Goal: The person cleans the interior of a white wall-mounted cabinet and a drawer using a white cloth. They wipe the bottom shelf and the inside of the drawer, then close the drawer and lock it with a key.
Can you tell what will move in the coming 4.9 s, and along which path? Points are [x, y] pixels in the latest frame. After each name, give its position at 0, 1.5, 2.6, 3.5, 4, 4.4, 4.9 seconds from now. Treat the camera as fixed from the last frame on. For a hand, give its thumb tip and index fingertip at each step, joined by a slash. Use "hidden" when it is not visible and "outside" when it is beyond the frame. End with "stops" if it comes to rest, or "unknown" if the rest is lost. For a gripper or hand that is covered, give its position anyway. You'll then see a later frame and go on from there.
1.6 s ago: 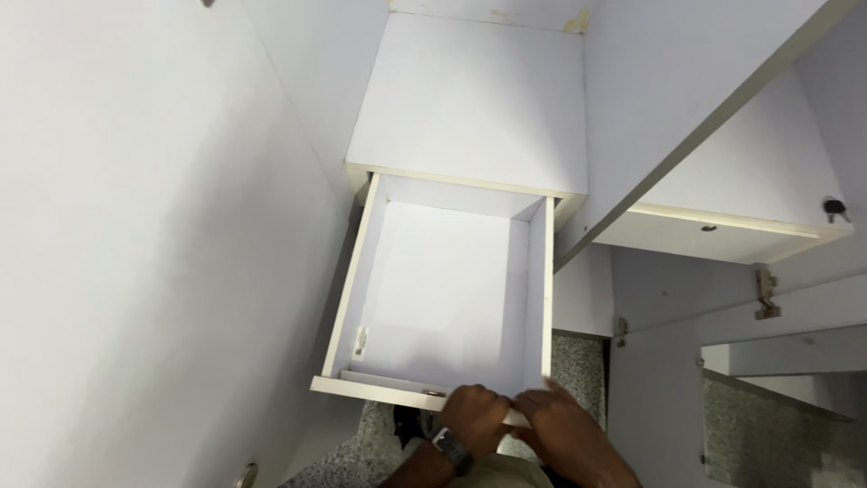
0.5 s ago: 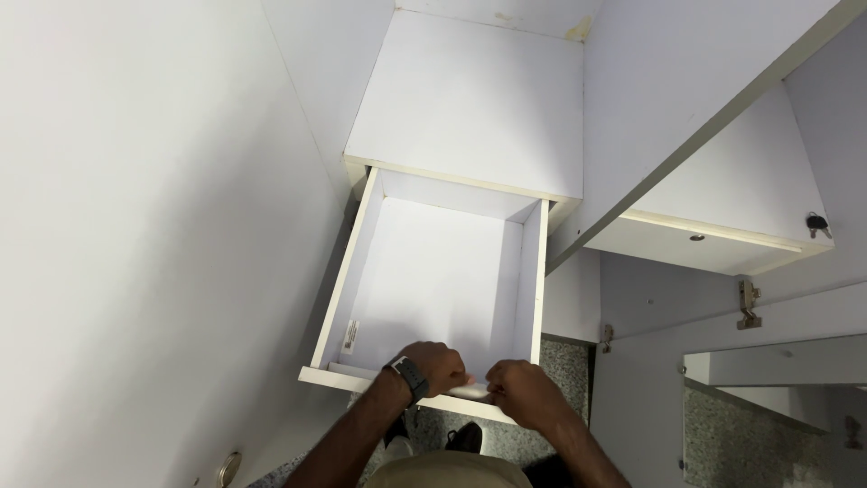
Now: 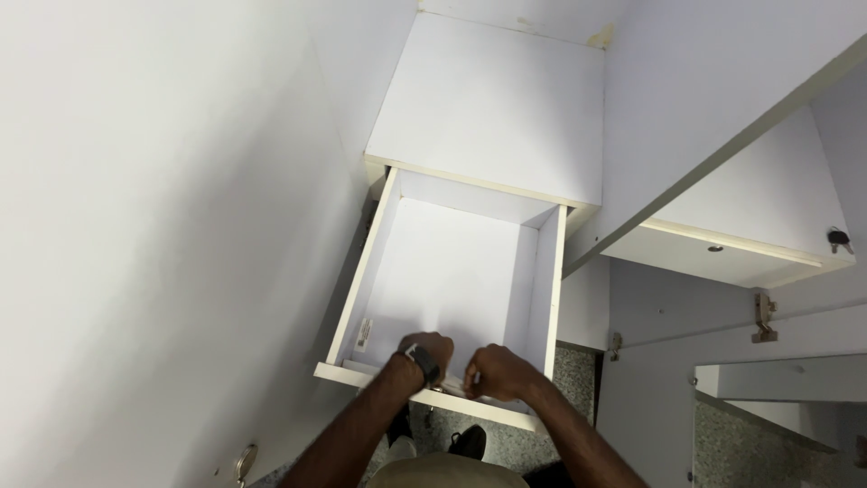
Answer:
white cloth: [454, 386] [418, 378] [475, 386] [445, 305] [436, 322] [442, 374] [469, 382]
left hand: [432, 373]/[430, 367] [407, 376]/[402, 360] [473, 392]/[458, 383] [411, 323]/[414, 316] [424, 349]/[432, 327] [439, 367]/[419, 369] [466, 372]/[461, 369]
right hand: [468, 394]/[468, 393] [436, 385]/[429, 386] [496, 392]/[479, 385] [479, 318]/[473, 306] [465, 357]/[448, 341] [460, 384]/[451, 381] [486, 386]/[494, 379]

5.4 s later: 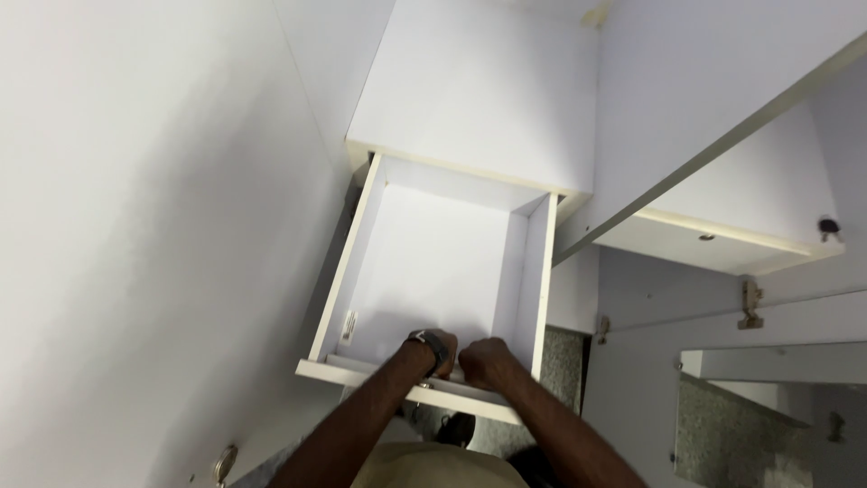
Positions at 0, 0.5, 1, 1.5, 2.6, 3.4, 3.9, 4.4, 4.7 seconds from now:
white cloth: [449, 364] [440, 357] [438, 243] [430, 243] [434, 225] [439, 231] [438, 231] [425, 209] [432, 197]
left hand: [445, 380]/[439, 371] [431, 353]/[431, 344] [423, 237]/[421, 232] [416, 250]/[418, 221] [424, 247]/[430, 224] [428, 248]/[429, 221] [429, 248]/[428, 221] [417, 228]/[406, 204] [422, 217]/[416, 190]
right hand: [473, 376]/[480, 376] [465, 372]/[474, 375] [448, 249]/[447, 246] [444, 254]/[441, 239] [423, 256]/[422, 240] [417, 268]/[425, 231] [418, 268]/[425, 228] [422, 238]/[414, 209] [428, 217]/[431, 189]

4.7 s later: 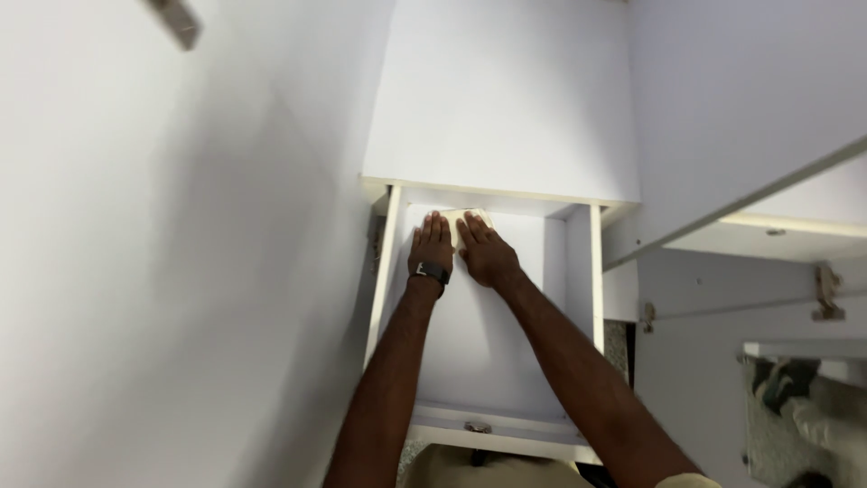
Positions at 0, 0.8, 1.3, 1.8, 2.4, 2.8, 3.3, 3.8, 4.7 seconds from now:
white cloth: [461, 226] [519, 299] hidden hidden [476, 422] [491, 432] hidden hidden [541, 447]
left hand: [452, 247]/[442, 218] [500, 328]/[505, 305] [497, 406]/[500, 375] [496, 423]/[489, 411] [454, 433]/[439, 419] [466, 442]/[466, 426] [419, 418]/[413, 417] [433, 424]/[425, 419] [525, 429]/[512, 422]
right hand: [461, 251]/[460, 220] [505, 331]/[526, 296] [498, 414]/[512, 411] [507, 420]/[521, 419] [498, 442]/[486, 426] [512, 448]/[505, 434] [434, 433]/[423, 413] [431, 432]/[428, 409] [521, 459]/[535, 436]

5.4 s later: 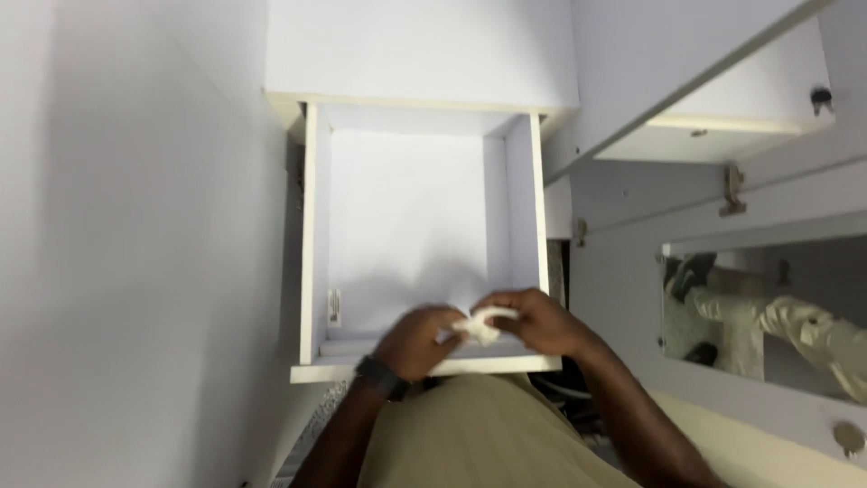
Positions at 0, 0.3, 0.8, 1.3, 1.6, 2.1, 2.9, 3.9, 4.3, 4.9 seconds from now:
white cloth: [481, 325] [473, 296] [455, 321] [464, 359] [466, 359] [456, 332] [379, 154] [347, 36] stops
white drawer: [424, 239] [424, 239] [424, 239] [424, 239] [424, 239] [442, 225] [448, 206] [438, 204] [433, 141] [420, 123]
left hand: [466, 338]/[465, 328] [448, 284]/[448, 282] [446, 320]/[442, 306] [459, 382]/[455, 371] [437, 374]/[447, 368] [442, 341]/[444, 343] [363, 200]/[374, 177] [292, 323]/[360, 293] [291, 203]/[351, 181] [263, 114]/[348, 108]
right hand: [489, 332]/[477, 321] [517, 275]/[490, 291] [492, 312]/[478, 298] [487, 365]/[479, 353] [478, 366]/[466, 345] [473, 345]/[472, 331] [503, 328]/[515, 304] [623, 280]/[554, 303] [588, 161]/[540, 186] [563, 90]/[522, 126]

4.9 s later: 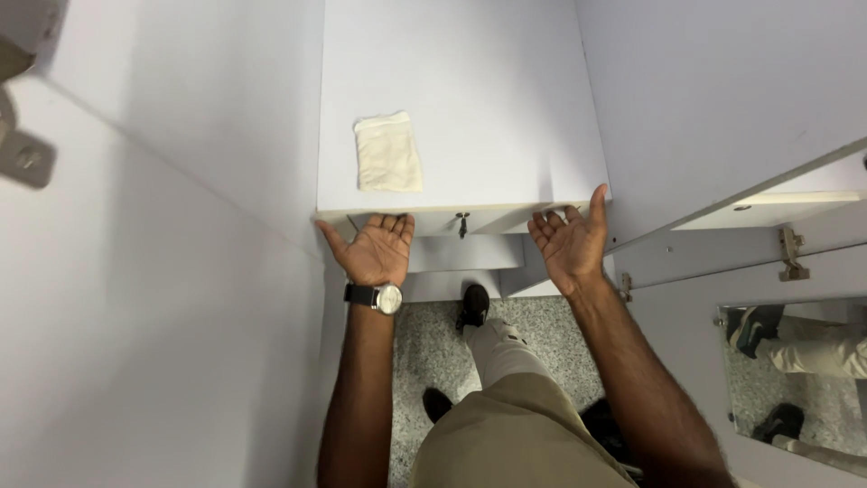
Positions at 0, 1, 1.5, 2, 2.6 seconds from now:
left hand: [316, 223]/[391, 201] [450, 227]/[448, 229] [469, 233]/[460, 235] [457, 237]/[452, 236] [461, 242]/[461, 243]
right hand: [606, 189]/[562, 208] [460, 223]/[452, 232] [468, 226]/[460, 229] [475, 227]/[473, 241] [468, 248]/[470, 242]

